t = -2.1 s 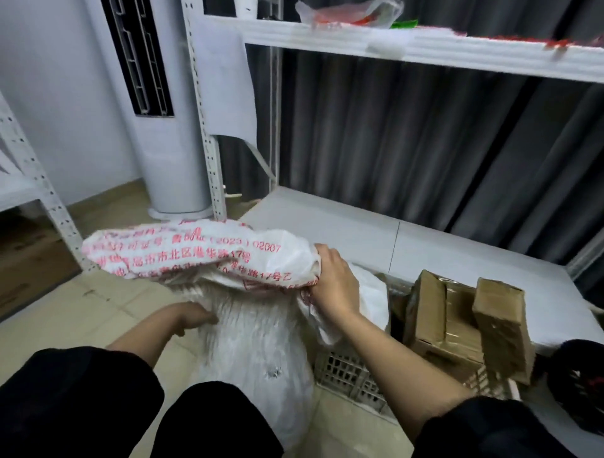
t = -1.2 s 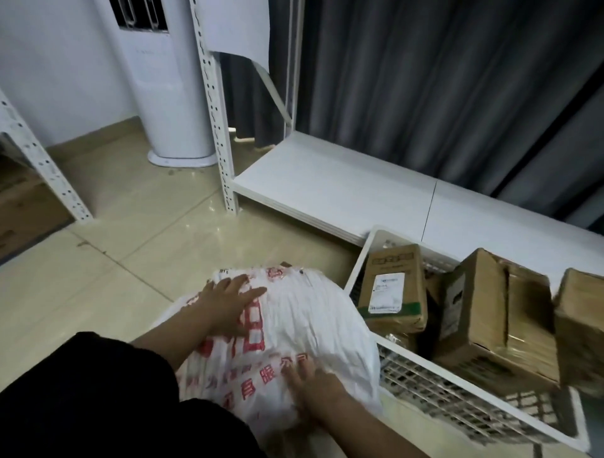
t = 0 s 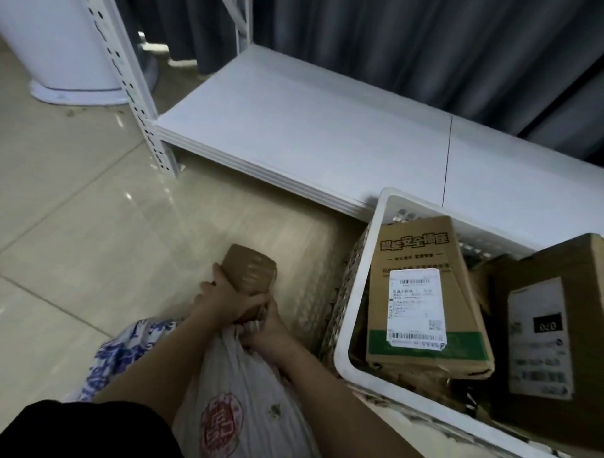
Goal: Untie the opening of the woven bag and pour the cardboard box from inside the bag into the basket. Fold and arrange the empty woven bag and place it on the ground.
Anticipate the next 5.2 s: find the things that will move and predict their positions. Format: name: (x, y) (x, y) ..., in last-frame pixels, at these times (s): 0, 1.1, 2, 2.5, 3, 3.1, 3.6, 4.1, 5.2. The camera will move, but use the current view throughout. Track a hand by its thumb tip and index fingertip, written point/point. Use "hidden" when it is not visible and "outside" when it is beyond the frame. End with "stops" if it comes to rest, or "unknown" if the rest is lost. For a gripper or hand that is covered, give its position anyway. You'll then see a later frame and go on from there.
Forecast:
white woven bag with red print: (231, 397) (331, 448) outside hidden hidden hidden hidden hidden hidden
left hand: (272, 294)/(215, 263) (464, 296)/(464, 274) (160, 345)/(104, 306) unknown
right hand: (235, 338)/(265, 291) (510, 304)/(530, 249) outside/(265, 379) unknown

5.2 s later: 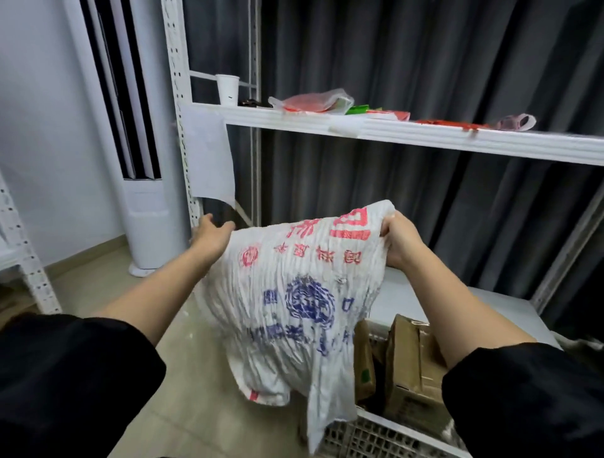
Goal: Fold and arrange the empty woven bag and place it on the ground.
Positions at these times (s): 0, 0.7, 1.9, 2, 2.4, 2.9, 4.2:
white woven bag with red print: (297, 302) (317, 339) (217, 270) (221, 279) (222, 324) (218, 298) (238, 329)
left hand: (233, 222)/(211, 215) (222, 293)/(229, 299) (107, 194)/(95, 173) (121, 198)/(112, 183) (148, 215)/(144, 210) (108, 215)/(89, 194) (218, 229)/(191, 199)
right hand: (381, 237)/(372, 224) (379, 239)/(371, 228) (329, 194)/(338, 178) (313, 199)/(317, 190) (305, 227)/(313, 224) (318, 211)/(325, 194) (239, 250)/(244, 233)

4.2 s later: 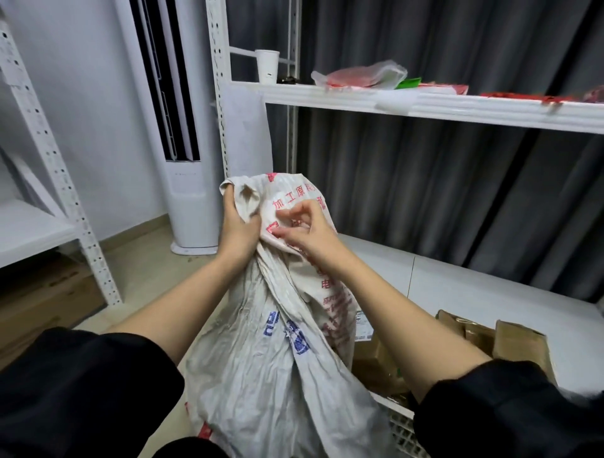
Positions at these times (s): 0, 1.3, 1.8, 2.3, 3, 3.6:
white woven bag with red print: (278, 316) (265, 288) (261, 281) (225, 273) (269, 265) (291, 290)
left hand: (259, 213)/(233, 181) (215, 185)/(191, 155) (205, 180)/(187, 150) (151, 190)/(130, 169) (210, 173)/(188, 148) (360, 184)/(366, 188)
right hand: (281, 236)/(287, 218) (325, 272)/(319, 271) (316, 290)/(311, 273) (379, 365)/(384, 371) (311, 266)/(298, 262) (315, 224)/(325, 222)

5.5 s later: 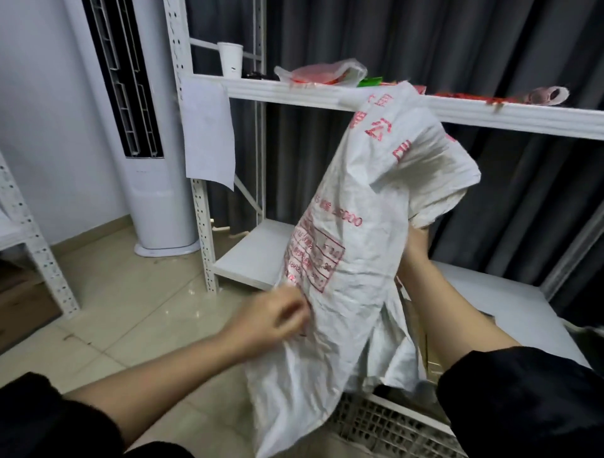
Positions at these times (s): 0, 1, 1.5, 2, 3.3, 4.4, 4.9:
white woven bag with red print: (349, 260) (294, 290) (312, 276) (312, 286) (289, 284) (295, 288) (284, 309)
left hand: (314, 311)/(313, 305) (335, 241)/(307, 190) (262, 224)/(221, 202) (265, 239)/(265, 235) (271, 255)/(279, 257) (290, 258)/(280, 215) (250, 259)/(251, 234)
right hand: (394, 214)/(402, 214) (327, 199)/(312, 206) (355, 216)/(345, 219) (373, 223)/(366, 228) (314, 254)/(299, 264) (343, 246)/(338, 235) (322, 272)/(333, 234)

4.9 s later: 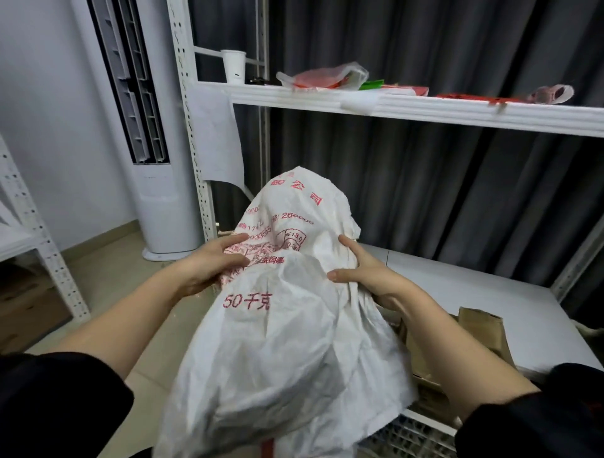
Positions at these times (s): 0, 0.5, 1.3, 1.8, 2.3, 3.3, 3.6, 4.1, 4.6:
white woven bag with red print: (288, 312) (281, 313) (304, 308) (296, 302) (299, 304) (277, 267) (297, 279) (280, 277) (234, 312)
left hand: (254, 262)/(255, 238) (228, 234)/(245, 239) (259, 263)/(250, 238) (241, 234)/(230, 223) (318, 231)/(318, 191) (320, 309)/(340, 264) (299, 267)/(301, 228) (249, 289)/(241, 283) (179, 310)/(182, 314)
right hand: (325, 275)/(336, 237) (339, 279)/(331, 269) (342, 236)/(342, 234) (358, 243)/(360, 240) (364, 232)/(371, 235) (319, 242)/(314, 242) (337, 257)/(332, 257) (326, 246)/(331, 239) (276, 293)/(272, 292)

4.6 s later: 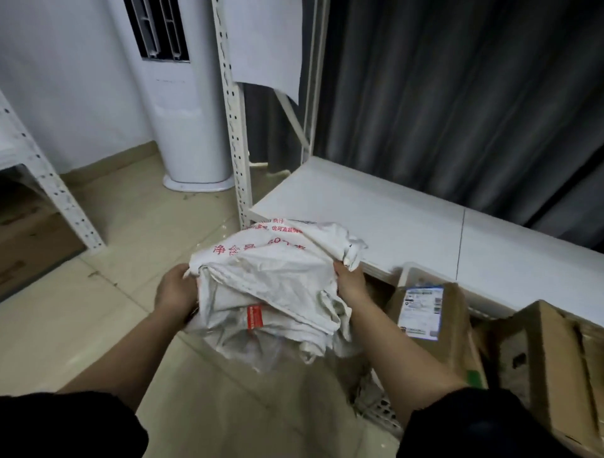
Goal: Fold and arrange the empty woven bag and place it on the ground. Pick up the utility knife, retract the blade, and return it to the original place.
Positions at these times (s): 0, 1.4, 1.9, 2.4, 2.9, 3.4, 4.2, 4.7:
white woven bag with red print: (274, 283) (285, 328) (283, 334) (268, 327) (264, 322) (265, 303) stops
left hand: (197, 275)/(202, 280) (270, 348)/(258, 316) (268, 364)/(253, 340) (272, 361)/(269, 340) (272, 351)/(268, 327) (290, 313)/(292, 300) outside outside
right hand: (334, 263)/(329, 262) (298, 338)/(312, 316) (299, 347)/(310, 323) (282, 354)/(290, 327) (304, 366)/(299, 345) (313, 317)/(318, 310) outside outside

